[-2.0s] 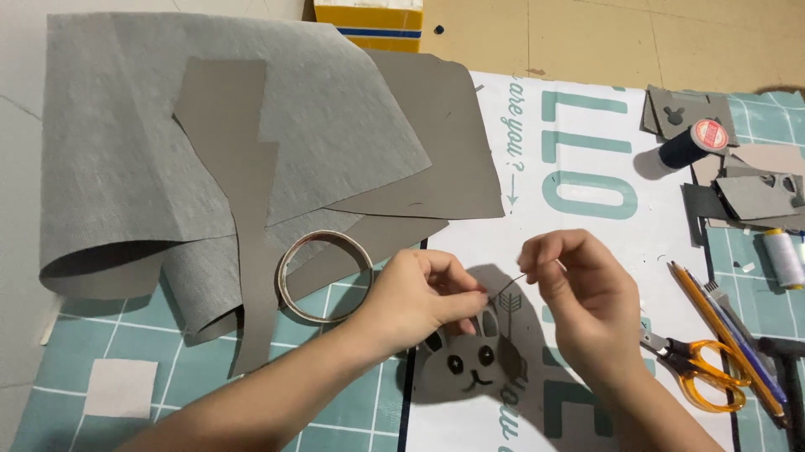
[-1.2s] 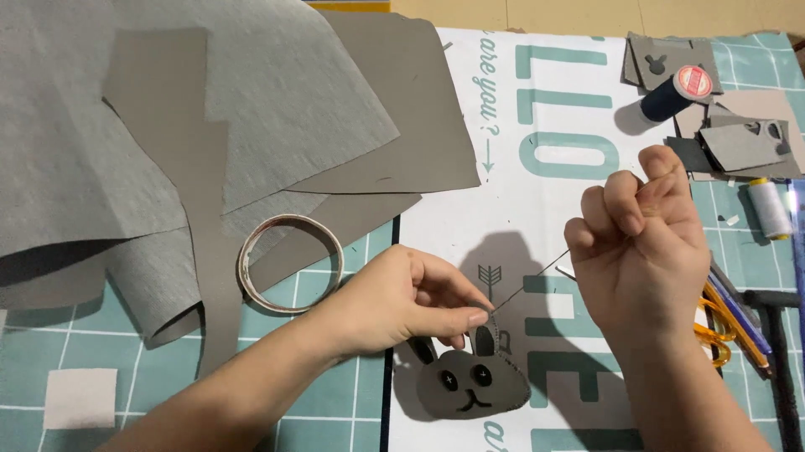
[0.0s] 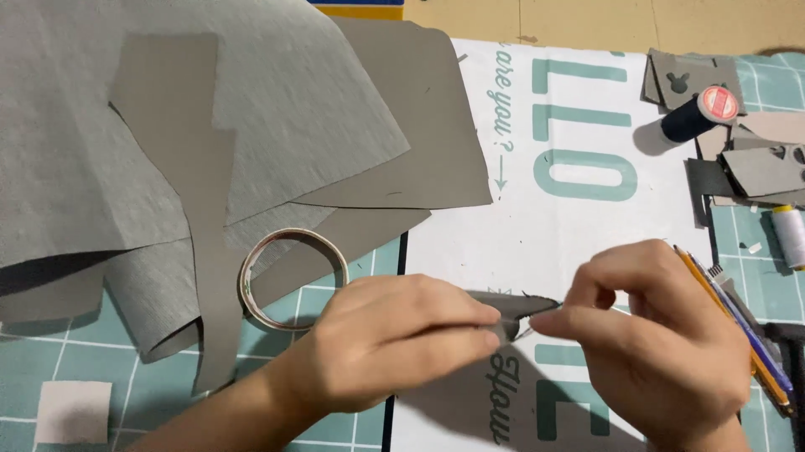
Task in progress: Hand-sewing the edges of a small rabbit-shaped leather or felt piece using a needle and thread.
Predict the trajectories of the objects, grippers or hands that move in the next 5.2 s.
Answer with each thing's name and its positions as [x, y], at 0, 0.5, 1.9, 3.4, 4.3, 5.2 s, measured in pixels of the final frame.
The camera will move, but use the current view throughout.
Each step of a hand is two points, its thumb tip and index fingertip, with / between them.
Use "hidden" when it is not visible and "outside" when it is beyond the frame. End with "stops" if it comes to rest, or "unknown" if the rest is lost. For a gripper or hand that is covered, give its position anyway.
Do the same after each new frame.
grey rabbit-shaped leather piece: [509, 309] [507, 314] [457, 376] [443, 346] [463, 351] [459, 360]
sewing needle with black thread: [528, 326] [524, 350] [484, 289] [468, 280] [474, 266] [472, 283]
left hand: [468, 338]/[491, 335] [501, 344]/[482, 334] [472, 298]/[468, 295] [454, 289]/[454, 278] [466, 278]/[462, 270] [468, 289]/[460, 286]
right hand: [596, 290]/[540, 320] [585, 299]/[539, 334] [486, 290]/[489, 295] [461, 282]/[462, 280] [473, 281]/[469, 272] [475, 280]/[478, 279]

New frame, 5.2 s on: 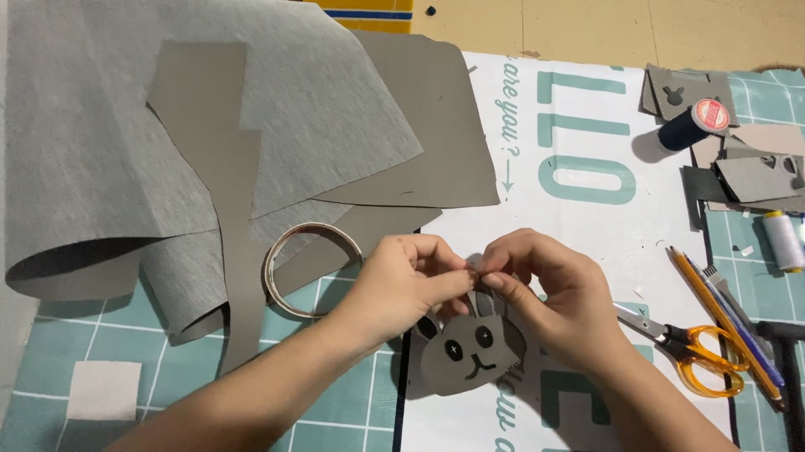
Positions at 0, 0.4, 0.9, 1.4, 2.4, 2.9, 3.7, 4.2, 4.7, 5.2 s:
grey rabbit-shaped leather piece: [467, 349] [472, 371] [481, 388] [480, 376] [512, 277] [512, 281] [488, 366] [466, 348] stops
sewing needle with black thread: [481, 276] [539, 252] [598, 228] [623, 205] [532, 302] [530, 310] [506, 286] [486, 279] stops
left hand: [476, 283]/[468, 281] [487, 314]/[487, 304] [506, 340]/[508, 330] [501, 325]/[506, 316] [483, 299]/[496, 309] [484, 305]/[498, 314] [493, 286]/[497, 282] [471, 282]/[472, 280] [472, 285]/[469, 279] [473, 282]/[466, 278]
right hand: [483, 273]/[486, 272] [560, 232]/[563, 235] [596, 214]/[603, 211] [623, 203]/[625, 205] [589, 270]/[551, 292] [590, 274]/[543, 304] [510, 284]/[514, 283] [479, 277]/[481, 272] stops

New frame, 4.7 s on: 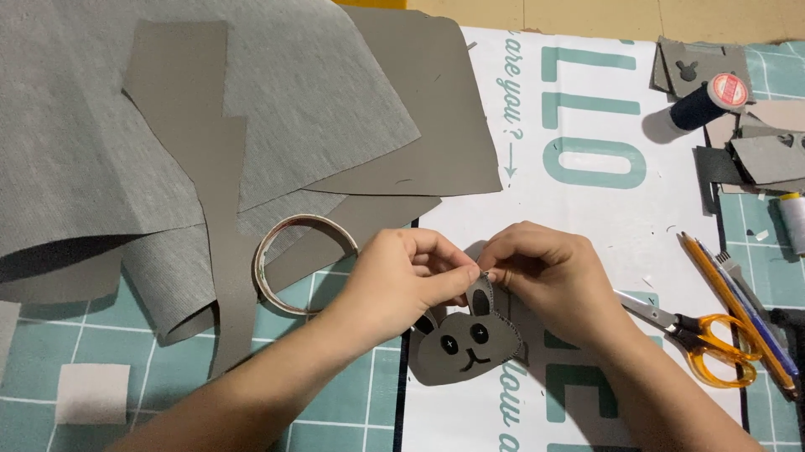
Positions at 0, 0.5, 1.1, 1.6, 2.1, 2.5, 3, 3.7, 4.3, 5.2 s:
grey rabbit-shaped leather piece: [464, 342] [466, 339] [475, 336] [468, 347] [471, 343] [468, 355] [473, 365] [471, 358] [472, 290] [492, 294]
sewing needle with black thread: [485, 274] [483, 272] [488, 265] [495, 277] [497, 271] [581, 219] [653, 205] [634, 186] [532, 217] [503, 229]
left hand: [474, 278]/[470, 271] [475, 275]/[467, 270] [482, 267]/[473, 263] [481, 282]/[470, 275] [487, 279]/[474, 274] [490, 285]/[489, 282] [496, 310]/[499, 309] [489, 299]/[499, 300] [463, 232]/[453, 233] [483, 260]/[481, 258]
right hand: [480, 270]/[477, 268] [481, 271]/[478, 267] [484, 274]/[482, 270] [493, 266]/[493, 271] [499, 260]/[501, 262] [600, 215]/[608, 215] [622, 214]/[666, 206] [631, 185]/[635, 190] [536, 216]/[533, 220] [513, 235]/[512, 229]

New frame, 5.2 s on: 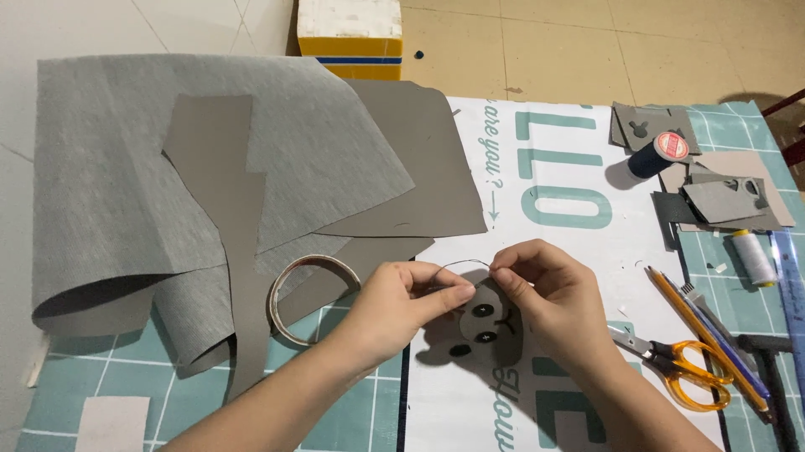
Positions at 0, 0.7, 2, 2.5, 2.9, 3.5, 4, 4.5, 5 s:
grey rabbit-shaped leather piece: [481, 323] [481, 311] [476, 314] [494, 282] [496, 291] [498, 293] [452, 363] [445, 368] [440, 365]
sewing needle with black thread: [488, 265] [498, 261] [534, 272] [519, 326] [515, 328] [513, 325] [486, 300] [480, 304] [473, 309]
left hand: [471, 292]/[470, 291] [452, 258]/[466, 276] [477, 292]/[476, 287] [461, 315]/[483, 314] [473, 319]/[484, 319] [460, 316]/[490, 315] [478, 305]/[475, 302] [473, 306]/[466, 310] [459, 312]/[459, 307]
right hand: [498, 271]/[497, 265] [501, 264]/[501, 259] [548, 280]/[542, 282] [539, 310]/[540, 313] [534, 312]/[532, 315] [532, 307]/[528, 315] [494, 296]/[494, 300] [476, 303]/[477, 307] [471, 305]/[467, 305]

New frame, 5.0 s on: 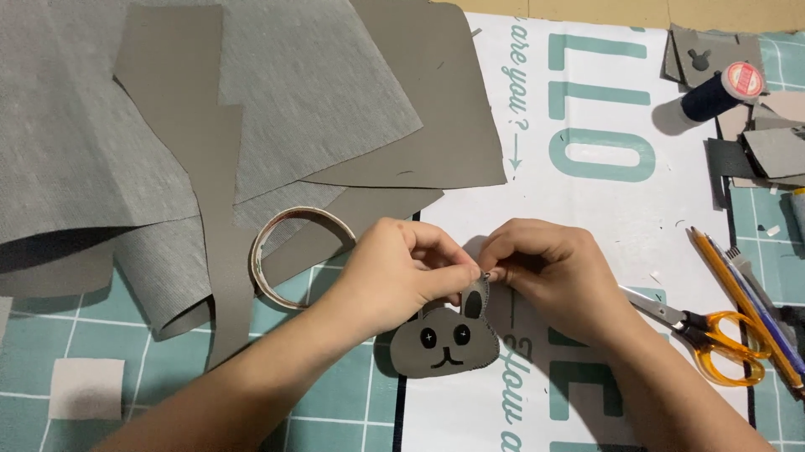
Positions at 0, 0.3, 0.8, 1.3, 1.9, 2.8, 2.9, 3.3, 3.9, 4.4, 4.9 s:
grey rabbit-shaped leather piece: [445, 338] [449, 334] [455, 321] [465, 328] [464, 338] [470, 349] [469, 353] [466, 341] [468, 319] [471, 309] [518, 270]
sewing needle with black thread: [485, 275] [487, 271] [485, 256] [492, 253] [505, 260] [610, 212] [618, 210] [695, 216] [596, 193] [584, 192] [533, 278]
left hand: [471, 280]/[470, 273] [471, 276]/[472, 270] [477, 260]/[472, 257] [482, 253]/[469, 261] [482, 273]/[470, 276] [506, 292]/[505, 284] [510, 296]/[510, 287] [505, 292]/[507, 284] [489, 258]/[496, 261] [489, 248]/[498, 245] [487, 283]/[510, 278]
right hand: [482, 271]/[478, 270] [484, 270]/[480, 269] [478, 269]/[478, 261] [494, 255]/[488, 258] [519, 254]/[523, 263] [622, 200]/[614, 208] [628, 203]/[624, 211] [706, 202]/[714, 225] [603, 205]/[594, 176] [580, 207]/[581, 180] [558, 255]/[554, 273]

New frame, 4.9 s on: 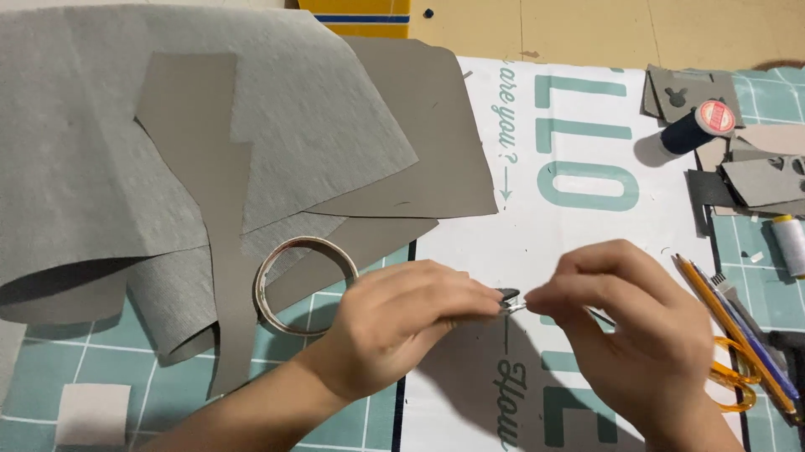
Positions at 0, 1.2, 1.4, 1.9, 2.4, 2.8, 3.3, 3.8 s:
grey rabbit-shaped leather piece: [501, 298] [490, 289] [494, 297] [452, 365] [450, 356] [444, 354] [443, 353] [448, 341]
sewing needle with black thread: [518, 305] [517, 329] [517, 327] [505, 307] [487, 291] [478, 292] [479, 291] [478, 276]
left hand: [472, 310]/[493, 306] [464, 331]/[489, 327] [458, 321]/[496, 318] [490, 314]/[496, 304] [473, 297]/[473, 289] [468, 295]/[465, 290] [469, 297]/[465, 291] [464, 270]/[467, 267]
right hand: [541, 283]/[537, 300] [571, 286]/[534, 323] [574, 280]/[534, 323] [514, 299]/[514, 307] [476, 293]/[479, 288] [472, 292]/[474, 288] [475, 289]/[478, 287] [474, 288]/[472, 282]

